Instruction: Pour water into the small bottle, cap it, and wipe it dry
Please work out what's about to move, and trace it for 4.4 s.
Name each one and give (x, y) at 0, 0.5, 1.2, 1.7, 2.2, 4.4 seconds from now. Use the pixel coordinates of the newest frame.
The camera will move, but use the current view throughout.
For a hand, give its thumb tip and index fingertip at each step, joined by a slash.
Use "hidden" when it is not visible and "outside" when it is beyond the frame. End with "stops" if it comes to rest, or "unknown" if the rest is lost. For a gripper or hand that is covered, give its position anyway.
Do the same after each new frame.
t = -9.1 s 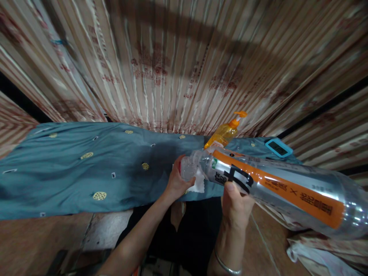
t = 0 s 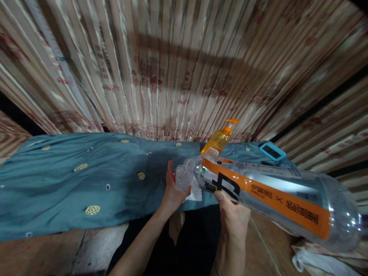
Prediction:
large clear bottle with orange label: (276, 196) (275, 193) (276, 191) (276, 190) (277, 188) (258, 179)
right hand: (217, 188)/(227, 178) (216, 189)/(227, 177) (216, 187)/(224, 179) (215, 188)/(220, 180) (213, 188)/(220, 184) (213, 181)/(218, 172)

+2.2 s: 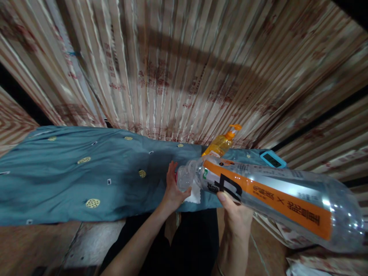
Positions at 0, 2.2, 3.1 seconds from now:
large clear bottle with orange label: (277, 195) (259, 185) (269, 203)
right hand: (214, 191)/(220, 187) (215, 183)/(220, 175) (218, 202)/(227, 191)

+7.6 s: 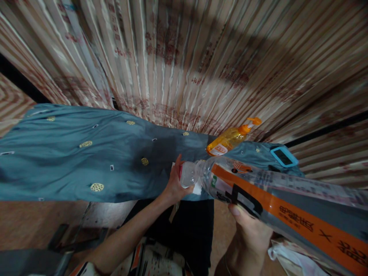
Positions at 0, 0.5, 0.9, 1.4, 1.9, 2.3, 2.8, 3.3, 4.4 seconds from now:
large clear bottle with orange label: (285, 205) (285, 204) (285, 202) (285, 200) (287, 198) (282, 199) (235, 176) (228, 206) (149, 189)
left hand: (194, 187)/(180, 155) (194, 187)/(180, 155) (194, 187)/(180, 155) (193, 186)/(181, 155) (194, 186)/(181, 155) (193, 184)/(180, 154) (193, 183)/(181, 153) (197, 186)/(180, 154) (155, 207)/(143, 168)

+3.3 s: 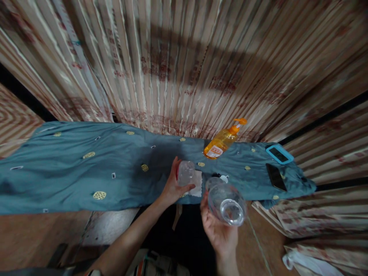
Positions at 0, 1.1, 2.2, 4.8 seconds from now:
large clear bottle with orange label: (225, 202) (144, 189) (145, 150) (145, 151)
white bottle cap: (224, 179) (224, 179) (223, 178) (146, 133)
left hand: (195, 186)/(177, 157) (155, 207)/(142, 172) (154, 164)/(142, 156) (156, 164)/(145, 152)
right hand: (233, 202)/(213, 190) (159, 183)/(143, 187) (224, 181)/(229, 179) (142, 140)/(149, 134)

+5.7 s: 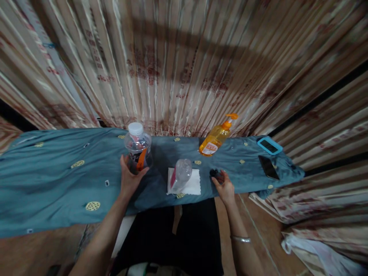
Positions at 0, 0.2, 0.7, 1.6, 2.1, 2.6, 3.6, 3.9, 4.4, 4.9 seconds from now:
small black bottle cap: (214, 173) (213, 172) (211, 165) (186, 162) stops
right hand: (213, 176)/(218, 172) (209, 173)/(212, 167) (207, 171)/(206, 162) (180, 171)/(187, 163) (192, 165)/(186, 164) (183, 169)/(185, 161) (183, 166)/(186, 159) (181, 165)/(190, 162) (183, 169)/(185, 160) (186, 168)/(184, 161)

